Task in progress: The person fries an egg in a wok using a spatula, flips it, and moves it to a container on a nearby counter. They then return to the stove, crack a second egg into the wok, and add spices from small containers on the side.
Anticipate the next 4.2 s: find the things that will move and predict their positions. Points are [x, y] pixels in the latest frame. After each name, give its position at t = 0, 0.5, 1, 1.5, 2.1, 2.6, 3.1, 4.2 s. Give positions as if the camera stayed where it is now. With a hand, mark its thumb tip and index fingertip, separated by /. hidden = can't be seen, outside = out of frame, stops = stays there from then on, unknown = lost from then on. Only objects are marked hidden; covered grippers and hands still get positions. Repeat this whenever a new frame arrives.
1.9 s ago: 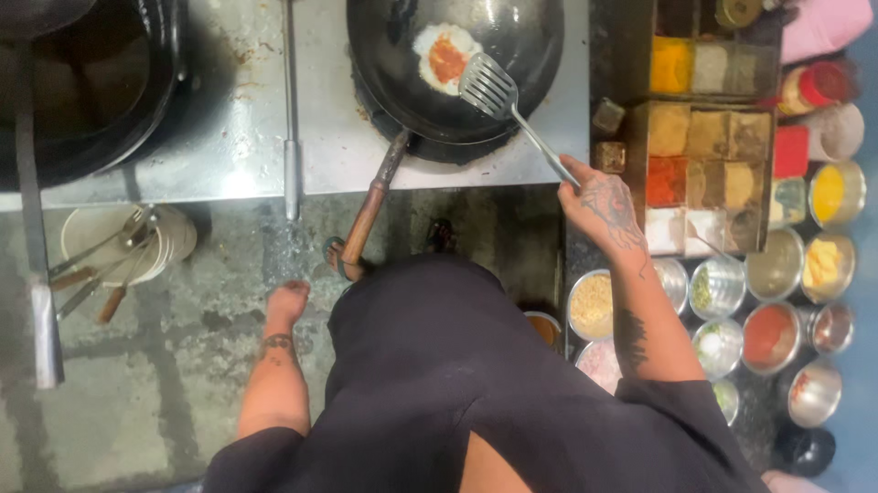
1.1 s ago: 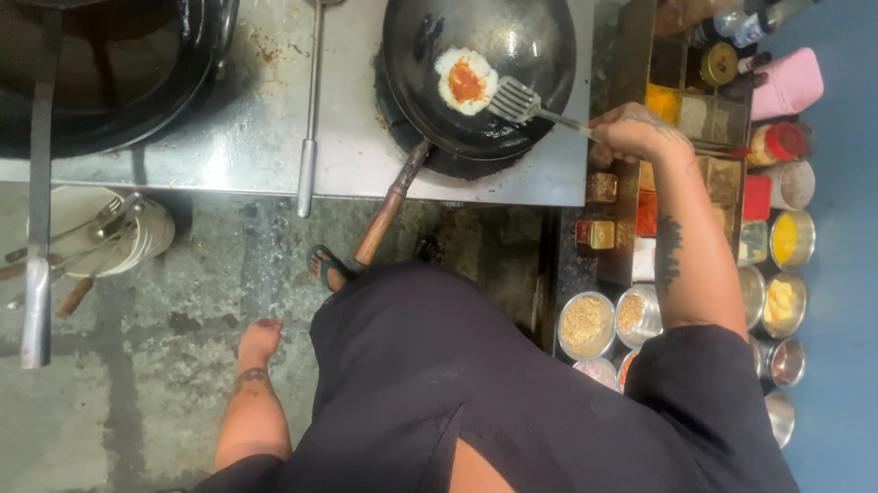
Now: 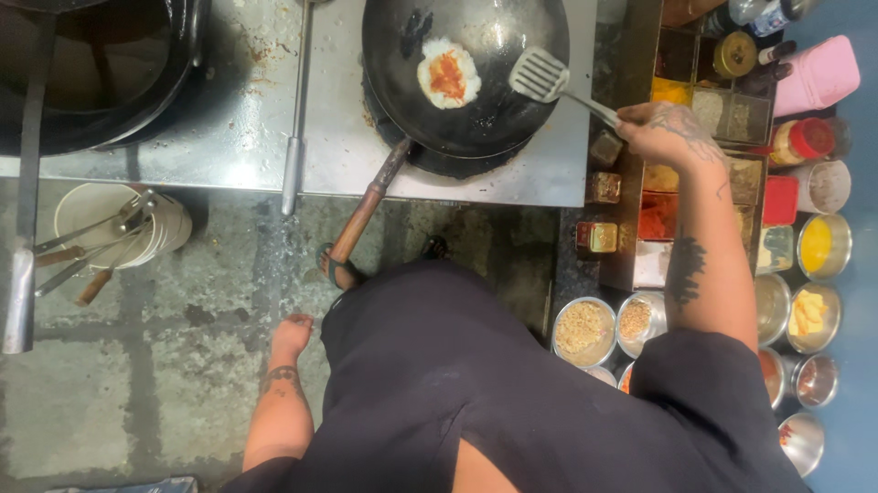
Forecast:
slotted metal spatula: [567, 93] [537, 115] [487, 137] [490, 154] [528, 150] [547, 144] [543, 156] [551, 157]
fried egg with red spice: [447, 74] [447, 74] [454, 82] [452, 74] [452, 74] [452, 74] [452, 74] [463, 98]
left hand: [316, 312]/[312, 312] [310, 310]/[305, 310] [288, 312]/[283, 310] [274, 299]/[269, 296] [297, 313]/[290, 308] [333, 393]/[327, 392] [323, 371]/[306, 367] [395, 225]/[409, 223]
right hand: [619, 130]/[619, 118] [582, 146]/[588, 140] [538, 165]/[531, 164] [517, 224]/[518, 210] [534, 233]/[538, 216] [553, 221]/[556, 205] [551, 232]/[552, 215] [541, 246]/[547, 227]

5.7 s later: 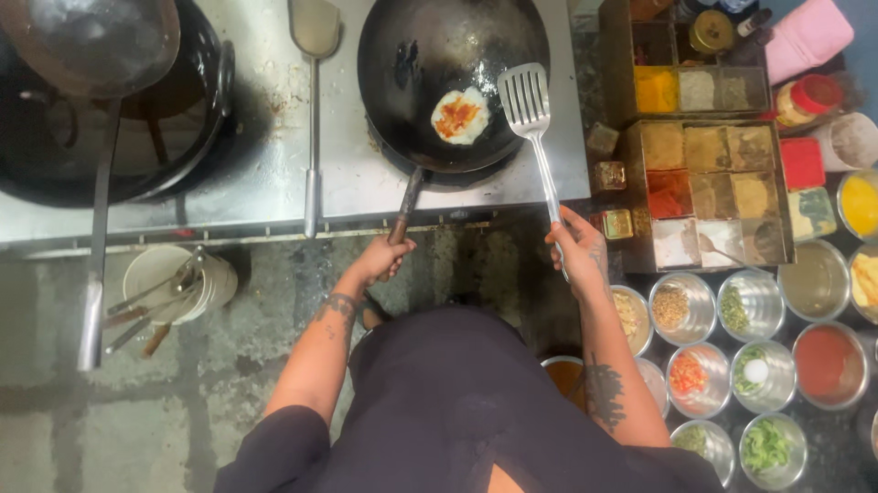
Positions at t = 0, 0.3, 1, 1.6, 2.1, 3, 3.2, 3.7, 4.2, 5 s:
slotted metal spatula: [536, 144] [523, 145] [526, 151] [518, 120] [519, 104] [520, 147] [531, 143] [531, 109] [525, 98] [542, 153]
left hand: [412, 248]/[413, 248] [413, 237]/[420, 237] [315, 316]/[307, 305] [359, 318]/[352, 322] [362, 390]/[344, 405] [325, 316]/[310, 317] [319, 318]/[307, 320] [361, 335]/[353, 338] [368, 352]/[358, 355] [341, 318]/[333, 322]
right hand: [553, 225]/[557, 210] [536, 224]/[539, 209] [528, 229]/[535, 217] [546, 193]/[547, 178] [549, 177]/[550, 162] [529, 227]/[533, 211] [540, 220]/[545, 207] [556, 188]/[557, 174] [553, 178]/[554, 162] [549, 234]/[555, 220]

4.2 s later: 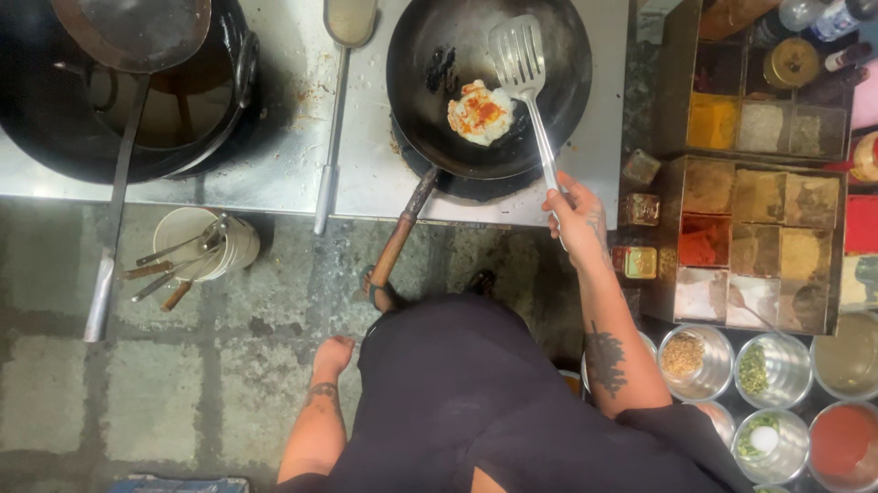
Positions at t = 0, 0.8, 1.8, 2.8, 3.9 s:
slotted metal spatula: [532, 105] [542, 165] [531, 135] [530, 177] [538, 159]
black wok with wooden handle: [488, 81] [488, 81] [488, 81] [488, 81] [459, 109]
fried egg with red spice: [480, 112] [480, 112] [480, 112] [480, 112] [455, 147]
left hand: [355, 335]/[347, 336] [336, 298]/[328, 300] [362, 330]/[361, 330] [329, 310]/[324, 309] [396, 276]/[410, 269]
right hand: [549, 193]/[556, 175] [537, 250]/[548, 235] [552, 213]/[555, 196] [529, 256]/[537, 241] [544, 247]/[550, 228]

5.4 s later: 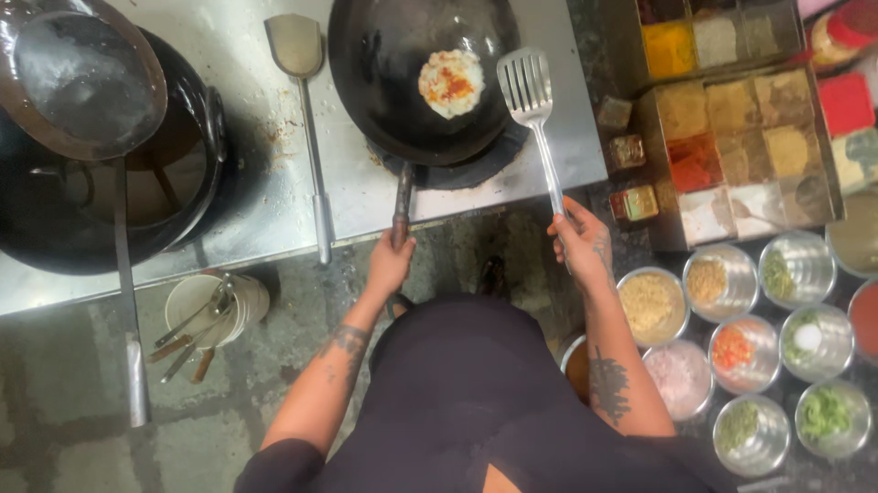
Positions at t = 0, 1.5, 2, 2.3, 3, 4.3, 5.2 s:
slotted metal spatula: [539, 133] [553, 131] [534, 132] [530, 117] [521, 140] [502, 59] [473, 122]
black wok with wooden handle: [427, 70] [420, 68] [448, 85] [459, 89] [462, 75] stops
fried egg with red spice: [450, 82] [415, 62] [476, 113] [474, 122] [447, 109] [434, 49] [429, 79]
left hand: [411, 241]/[403, 237] [388, 254]/[371, 231] [434, 271]/[437, 263] [443, 271]/[446, 263] [351, 382]/[342, 384] [302, 349]/[301, 352] [332, 353]/[326, 351]
right hand: [556, 221]/[560, 202] [568, 218]/[569, 199] [562, 214]/[567, 195] [557, 205]/[565, 172] [539, 216]/[552, 192] [513, 112]/[531, 100] [511, 136]/[520, 138]

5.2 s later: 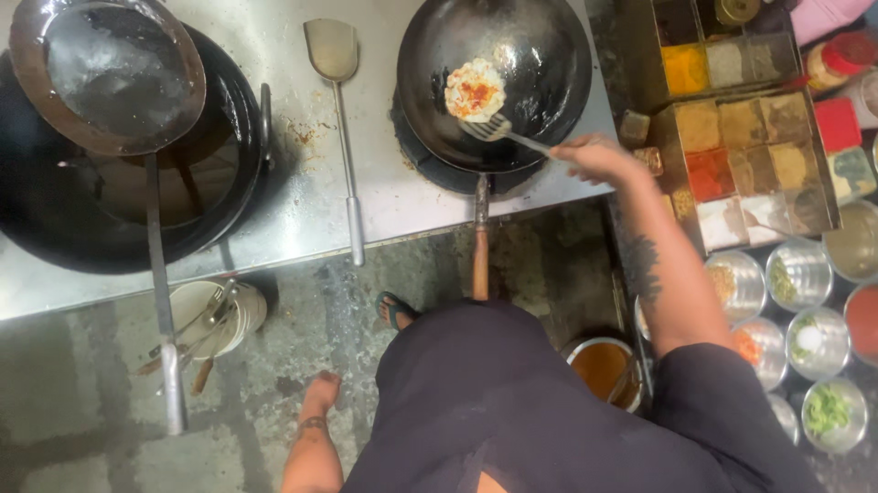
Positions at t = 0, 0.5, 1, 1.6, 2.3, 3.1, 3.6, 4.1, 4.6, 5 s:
slotted metal spatula: [513, 136] [563, 121] [529, 128] [536, 155] [569, 129] [565, 149] [629, 115] [609, 138] [588, 130] [585, 121]
black wok with wooden handle: [494, 79] [494, 79] [494, 79] [494, 79] [494, 79] [494, 79] [494, 79] [494, 79] [494, 79] [515, 89]
fried egg with red spice: [475, 90] [489, 105] [479, 98] [480, 97] [473, 108] [497, 121] stops
left hand: [350, 361]/[341, 359] [415, 375]/[409, 372] [411, 374]/[406, 373] [375, 366]/[369, 362] [367, 363]/[359, 358] [414, 387]/[409, 385] [407, 367]/[398, 362] [365, 341]/[356, 338] [377, 337]/[375, 334] [495, 271]/[493, 261]
right hand: [552, 151]/[557, 153] [609, 157]/[613, 138] [575, 135]/[580, 136] [596, 188]/[589, 185] [598, 151]/[613, 152] [608, 168]/[616, 171] [661, 190]/[666, 177] [621, 227]/[623, 217] [610, 190]/[630, 167] [618, 180]/[632, 163]

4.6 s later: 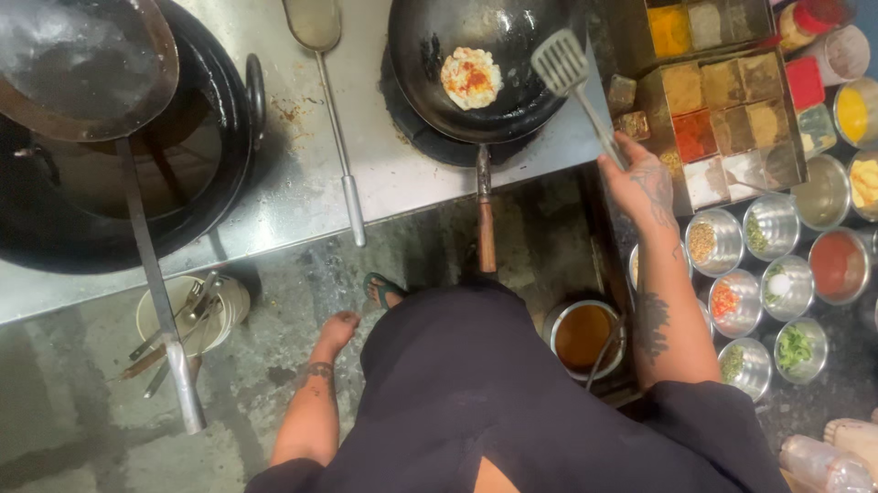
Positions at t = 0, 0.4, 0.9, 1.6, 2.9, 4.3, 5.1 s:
slotted metal spatula: [580, 95] [578, 85] [572, 94] [507, 103] [528, 44] [490, 119] [512, 82]
fried egg with red spice: [471, 78] [471, 78] [455, 79] [461, 67] [476, 73] [465, 55] [450, 47]
left hand: [364, 312]/[360, 308] [485, 241]/[480, 230] [474, 229]/[471, 232] [387, 310]/[372, 307] [392, 374]/[380, 378] [368, 342]/[356, 338] [384, 345]/[372, 341]
right hand: [602, 157]/[620, 133] [610, 146]/[622, 129] [619, 137]/[623, 131] [570, 131]/[560, 129] [594, 62]/[588, 59] [560, 158]/[552, 155] [580, 110]/[572, 105]

